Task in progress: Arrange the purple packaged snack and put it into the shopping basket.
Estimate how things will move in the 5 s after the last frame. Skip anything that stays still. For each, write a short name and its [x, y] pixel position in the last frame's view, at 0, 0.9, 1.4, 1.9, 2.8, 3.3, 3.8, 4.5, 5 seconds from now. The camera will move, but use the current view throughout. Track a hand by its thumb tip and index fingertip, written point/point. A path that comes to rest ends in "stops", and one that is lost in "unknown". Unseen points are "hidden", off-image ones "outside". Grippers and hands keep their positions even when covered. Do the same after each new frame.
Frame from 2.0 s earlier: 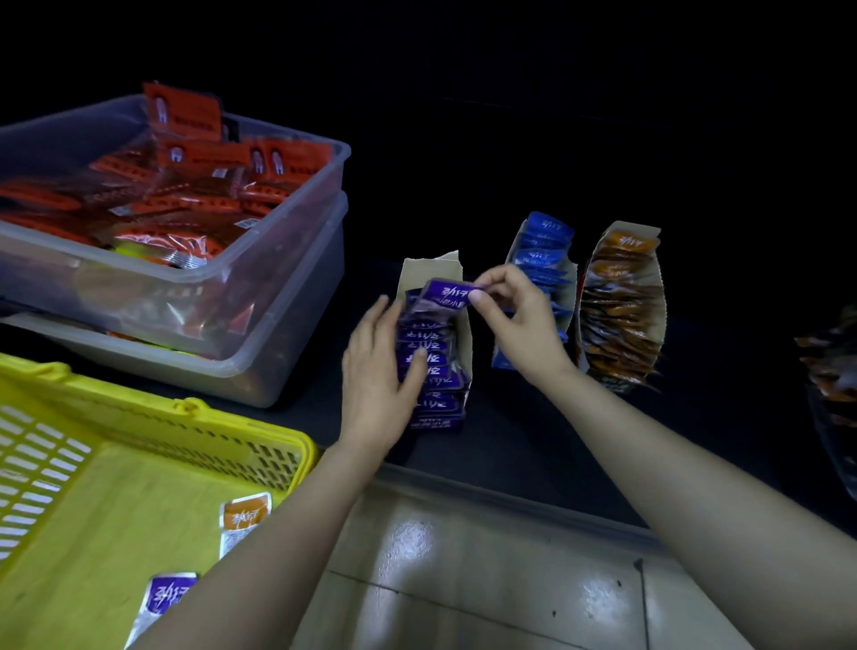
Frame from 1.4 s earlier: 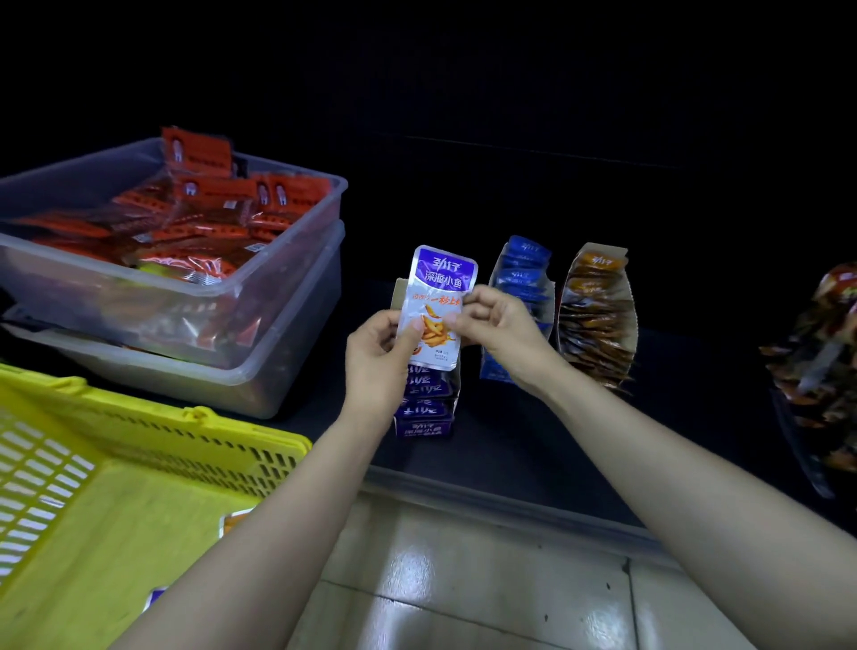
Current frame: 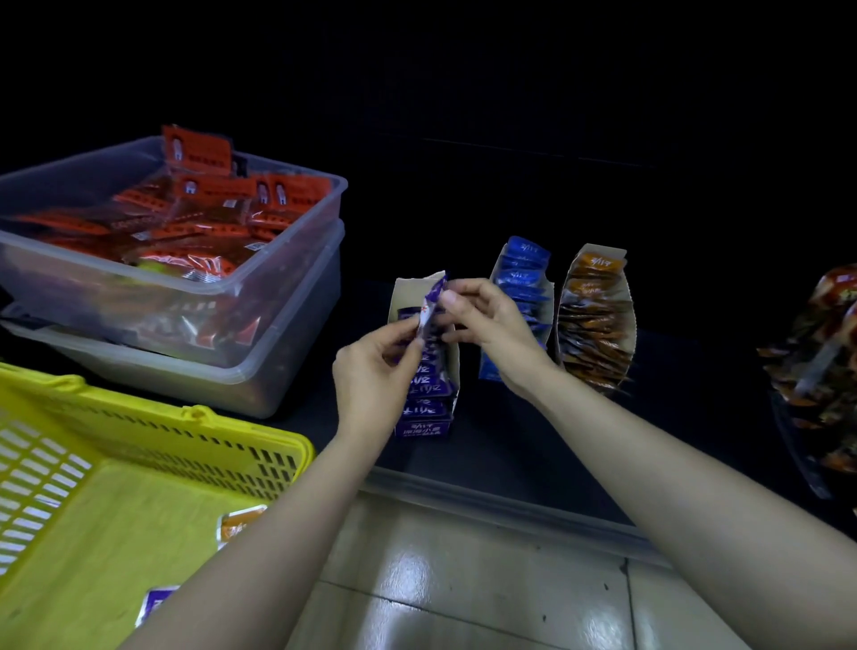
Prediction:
purple and white snack packet: [430, 310] [440, 305] [435, 308] [423, 337] hidden hidden hidden hidden hidden
purple and white snack packet: hidden hidden hidden hidden [421, 323] [443, 284] [426, 298] [435, 298] [433, 311]
left hand: [419, 339]/[420, 318] [412, 386]/[404, 349] [411, 388]/[406, 353] [411, 377]/[397, 321] [425, 376]/[408, 329] [436, 357]/[414, 302] [417, 326]/[426, 310] [429, 334]/[430, 310] [411, 339]/[407, 320]
right hand: [443, 300]/[443, 291] [460, 311]/[463, 296] [455, 309]/[455, 296] [437, 337]/[433, 330] [438, 313]/[436, 315] [486, 272]/[484, 277] [459, 285]/[450, 271] [442, 296]/[440, 278] [455, 294]/[457, 284]

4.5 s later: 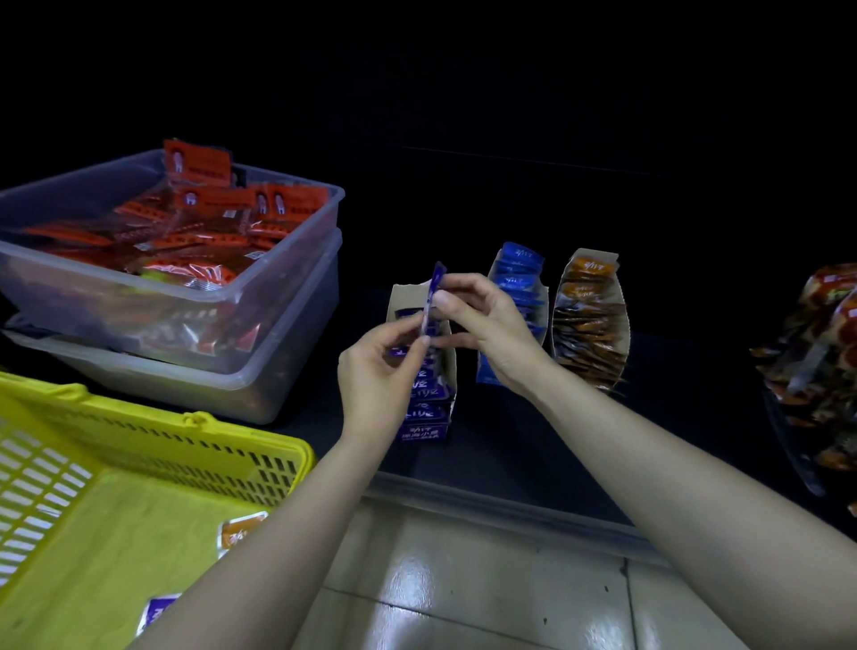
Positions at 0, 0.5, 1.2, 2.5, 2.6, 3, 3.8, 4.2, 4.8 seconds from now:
purple and white snack packet: [431, 303] [429, 315] [427, 321] hidden hidden hidden hidden hidden hidden
purple and white snack packet: hidden hidden hidden [415, 327] [416, 323] [431, 299] [439, 322] [431, 311] [431, 306]
left hand: [425, 338]/[426, 315] [408, 343]/[404, 325] [414, 387]/[406, 349] [421, 380]/[409, 336] [422, 379]/[409, 335] [418, 353]/[394, 306] [452, 346]/[422, 308] [425, 324]/[438, 307] [426, 337]/[426, 299]
right hand: [437, 301]/[436, 284] [450, 299]/[452, 289] [447, 317]/[446, 313] [432, 321]/[440, 325] [437, 317]/[443, 318] [470, 290]/[475, 291] [457, 310]/[474, 289] [438, 305]/[456, 277] [419, 300]/[438, 291]

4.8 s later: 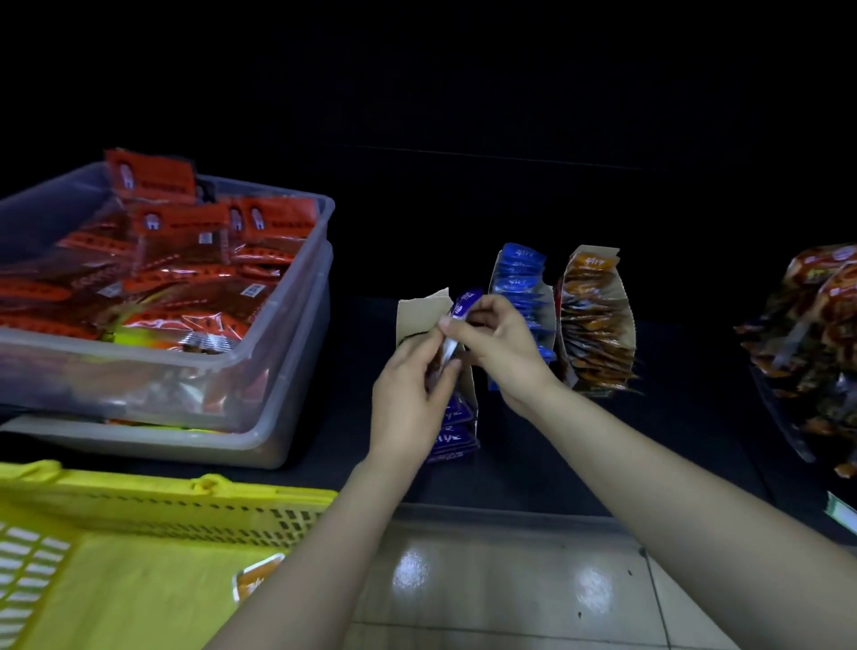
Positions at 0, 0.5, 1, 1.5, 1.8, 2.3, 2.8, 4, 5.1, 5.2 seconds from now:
purple and white snack packet: [454, 328] [462, 313] [455, 339] [437, 359] hidden hidden hidden hidden hidden hidden
purple and white snack packet: hidden hidden hidden hidden hidden hidden [435, 333] [459, 350] [460, 332] [455, 336]
left hand: [454, 363]/[449, 321] [431, 406]/[416, 363] [428, 410]/[411, 368] [433, 410]/[421, 348] [440, 412]/[419, 363] [440, 411]/[418, 361] [441, 408]/[418, 349] [445, 358]/[447, 355] [436, 410]/[416, 365] [435, 411]/[417, 365]
right hand: [442, 324]/[457, 310] [469, 325]/[477, 299] [461, 348]/[464, 334] [451, 357]/[439, 350] [447, 338]/[445, 326] [439, 340]/[447, 340] [464, 326]/[464, 326] [481, 337]/[489, 310] [487, 325]/[489, 321] [483, 330]/[480, 331]

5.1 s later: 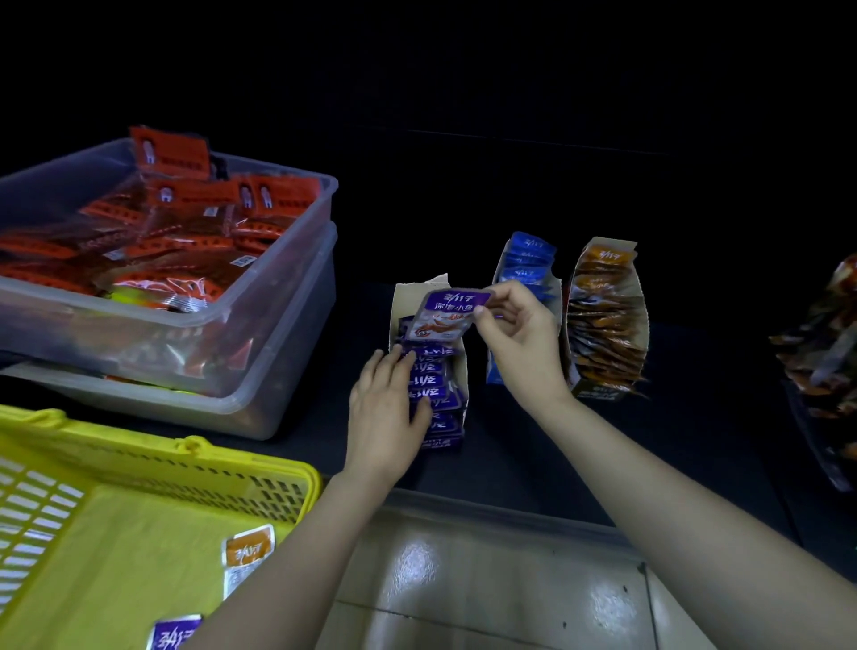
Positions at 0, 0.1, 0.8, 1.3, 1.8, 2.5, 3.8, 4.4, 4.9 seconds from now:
purple and white snack packet: hidden hidden hidden [428, 324] [435, 312] [440, 337] [446, 311] [429, 340] hidden
left hand: [423, 396]/[407, 349] [422, 396]/[408, 348] [432, 394]/[421, 346] [434, 394]/[418, 342] [455, 368]/[420, 313] [422, 346]/[435, 335] [423, 396]/[411, 345] [413, 392]/[400, 344] [417, 402]/[414, 352]
right hand: [475, 310]/[476, 305] [471, 315]/[467, 315] [457, 328]/[450, 316] [454, 319]/[456, 318] [480, 292]/[483, 295] [461, 323]/[479, 304] [457, 322]/[456, 301] [439, 346]/[436, 334] [449, 330]/[441, 324]

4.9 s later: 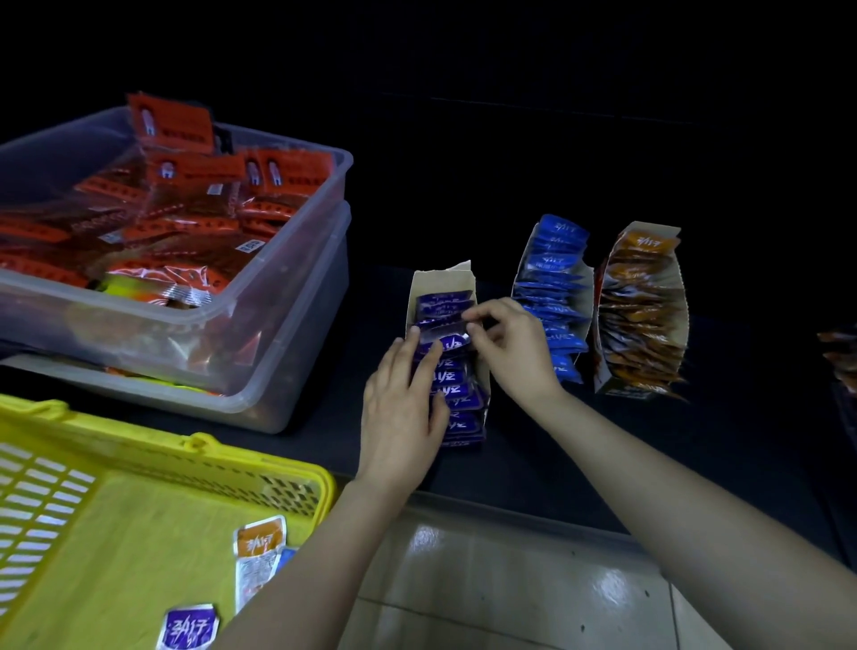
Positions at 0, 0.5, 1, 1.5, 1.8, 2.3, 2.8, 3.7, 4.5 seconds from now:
purple and white snack packet: hidden [449, 308] [465, 312] [453, 342] [453, 335] [469, 331] [495, 296] [464, 321] hidden
left hand: [435, 400]/[433, 346] [436, 391]/[422, 330] [452, 362]/[448, 316] [430, 352]/[437, 332] [434, 346]/[435, 344] [459, 362]/[440, 324] [433, 381]/[425, 337] [434, 393]/[423, 336] [447, 391]/[434, 330]
right hand: [471, 323]/[463, 316] [491, 291]/[487, 289] [499, 294]/[497, 293] [471, 344]/[474, 311] [478, 338]/[480, 315] [494, 322]/[494, 306] [508, 300]/[516, 282] [477, 327]/[473, 318] [466, 316]/[458, 308]

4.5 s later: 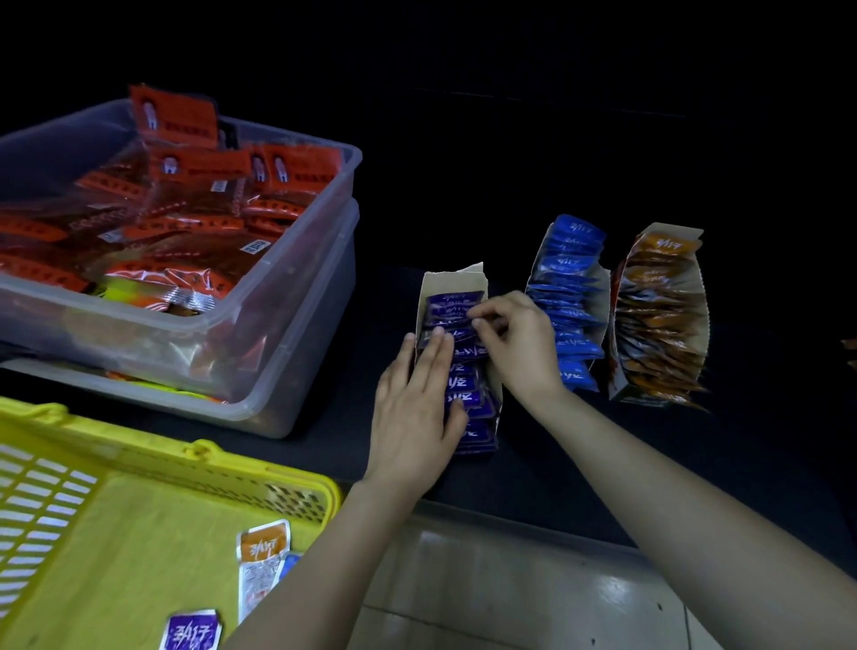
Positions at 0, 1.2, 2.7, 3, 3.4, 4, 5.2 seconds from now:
purple and white snack packet: hidden [472, 330] [512, 310] [504, 287] [461, 317] hidden hidden
left hand: [458, 398]/[445, 334] [456, 349]/[462, 332] [443, 371]/[443, 332] [453, 392]/[438, 329] [448, 395]/[432, 333] [455, 386]/[440, 322] [452, 344]/[460, 332]
right hand: [477, 320]/[470, 311] [502, 326]/[509, 293] [536, 314]/[548, 303] [535, 296]/[543, 279] [471, 323]/[471, 319] [483, 306]/[479, 295] [503, 314]/[508, 280]

